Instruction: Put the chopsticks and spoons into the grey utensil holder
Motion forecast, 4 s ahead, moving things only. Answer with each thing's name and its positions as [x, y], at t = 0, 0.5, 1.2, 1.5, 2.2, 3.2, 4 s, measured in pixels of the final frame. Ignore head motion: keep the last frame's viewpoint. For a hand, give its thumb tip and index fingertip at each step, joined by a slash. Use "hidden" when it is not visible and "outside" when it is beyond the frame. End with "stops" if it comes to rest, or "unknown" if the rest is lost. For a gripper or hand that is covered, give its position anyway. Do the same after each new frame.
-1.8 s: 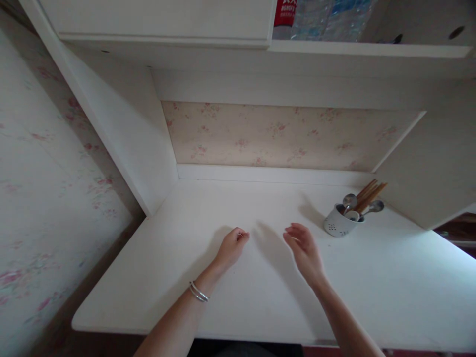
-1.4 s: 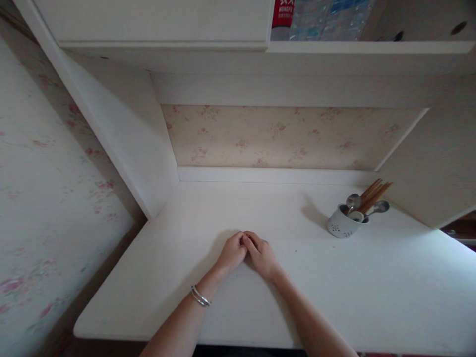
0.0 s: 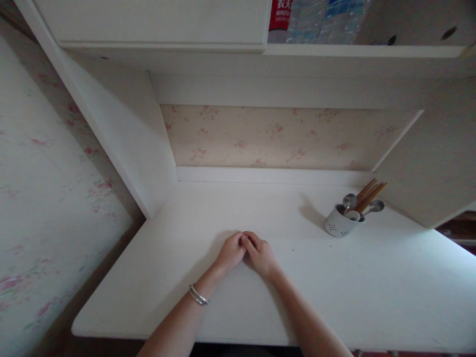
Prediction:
left hand: [244, 243]/[251, 241] [245, 244]/[251, 241] [244, 244]/[251, 241] [244, 244]/[251, 241] [244, 244]/[251, 242] [252, 241]/[251, 245] [250, 234]/[245, 225]
right hand: [244, 238]/[239, 236] [244, 238]/[239, 235] [244, 238]/[239, 235] [244, 238]/[239, 235] [244, 237]/[238, 235] [285, 225]/[280, 226] unknown

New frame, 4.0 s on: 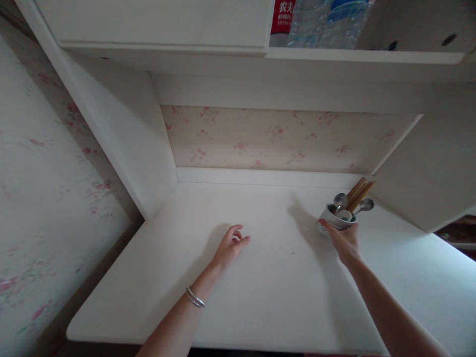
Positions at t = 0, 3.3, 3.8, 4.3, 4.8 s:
grey perforated utensil holder: hidden [261, 239] [244, 191] [239, 187] [234, 184]
left hand: [249, 237]/[244, 228] [197, 198]/[191, 194] [216, 227]/[215, 226] stops

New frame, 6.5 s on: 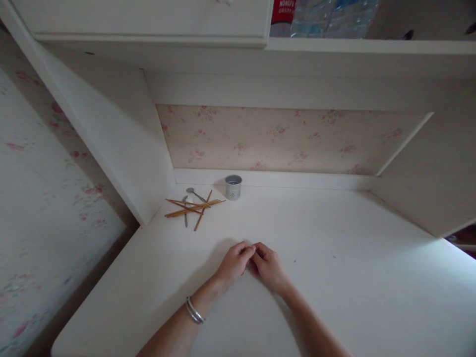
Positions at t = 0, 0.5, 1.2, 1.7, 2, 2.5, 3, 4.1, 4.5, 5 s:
dark wooden chopstick: [184, 206] [184, 206] [184, 206] [180, 202] [179, 212] [178, 236] [178, 247] stops
light wooden chopstick: [195, 207] [195, 207] [195, 207] [196, 206] [195, 217] [191, 245] [184, 247] stops
light wooden chopstick: hidden hidden hidden hidden hidden [205, 241] [193, 264] stops
light wooden chopstick: [196, 209] [196, 209] [196, 209] [197, 208] [195, 218] [191, 247] [184, 250] stops
brown wooden chopstick: [203, 210] [203, 210] [203, 210] [204, 209] [203, 220] [201, 244] stops
metal spoon: [198, 195] [198, 195] [198, 195] [197, 195] [197, 203] [197, 222] [202, 225] stops
small metal spoon: [185, 211] [185, 211] [185, 211] [186, 200] [184, 205] [178, 217] [176, 210] [190, 226] stops
white ceramic spoon: [191, 200] [191, 200] [191, 200] [190, 210] [189, 217] [187, 231] [196, 232] stops
left hand: [255, 247]/[251, 257] [255, 246]/[251, 257] [227, 216]/[226, 218] [219, 203]/[211, 196] unknown
right hand: [251, 249]/[249, 258] [251, 249]/[249, 257] [247, 251]/[247, 259] [246, 252]/[246, 260] [246, 253]/[246, 261] [245, 256]/[245, 263] [245, 255]/[245, 262] [243, 242]/[242, 246] [234, 201]/[237, 187] [235, 192]/[235, 191]

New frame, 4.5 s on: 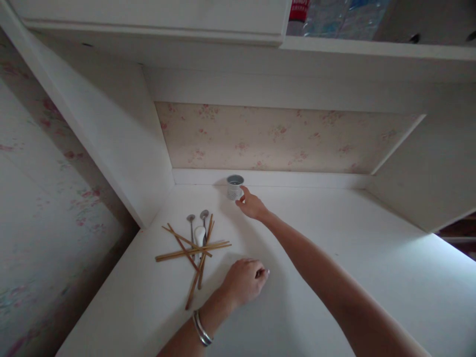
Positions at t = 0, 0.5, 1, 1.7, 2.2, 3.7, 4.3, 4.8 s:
grey perforated utensil holder: [235, 187] [236, 193] [262, 225] [268, 236] stops
light wooden chopstick: [184, 240] [184, 240] [184, 240] [184, 240] [185, 236] [254, 193] [276, 205] [275, 212]
left hand: [268, 271]/[263, 280] [265, 269]/[262, 277] [265, 271]/[261, 279] [229, 246]/[226, 254] [208, 244]/[204, 251] [254, 211]/[241, 189] [275, 207]/[272, 208] [272, 218]/[269, 212]
right hand: [237, 202]/[240, 187] [239, 193]/[238, 191] [269, 230]/[267, 227] [292, 246]/[293, 236] [298, 238]/[294, 234] [295, 238]/[289, 238] stops

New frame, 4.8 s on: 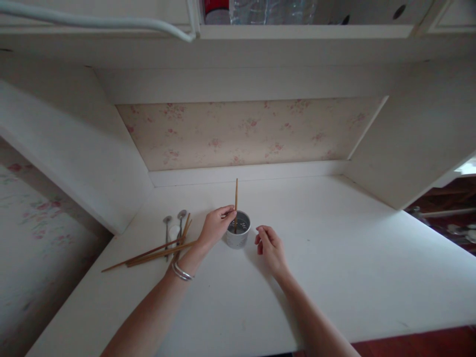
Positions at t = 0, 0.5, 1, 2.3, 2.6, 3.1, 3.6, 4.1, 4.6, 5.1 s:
dark wooden chopstick: [143, 255] [143, 255] [143, 255] [243, 157] [262, 186] [244, 209] stops
left hand: [237, 212]/[236, 206] [247, 242]/[224, 212] unknown
right hand: [259, 228]/[256, 232] [266, 227]/[262, 229] [153, 265]/[150, 267] [224, 179]/[227, 173] [253, 195]/[255, 192] [241, 215]/[241, 216] [239, 215]/[238, 214] [237, 215]/[236, 215] [243, 222]/[244, 209] [235, 240]/[243, 218]

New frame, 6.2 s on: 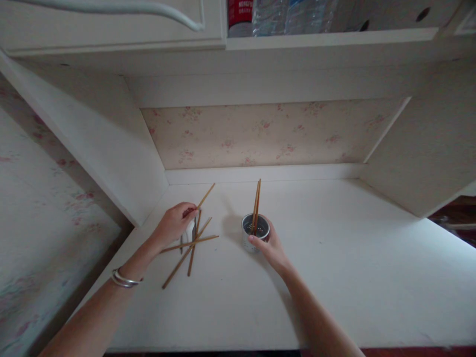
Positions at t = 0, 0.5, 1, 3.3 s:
light wooden chopstick: [198, 208] [247, 195] [253, 207] hidden
light wooden chopstick: [187, 252] [187, 252] [187, 252] [241, 192]
left hand: [198, 211]/[198, 212] [250, 196]/[248, 197] [253, 210]/[254, 212] unknown
right hand: [249, 237]/[256, 216] [250, 237]/[256, 216] [250, 236]/[256, 215] [242, 184]/[247, 171]

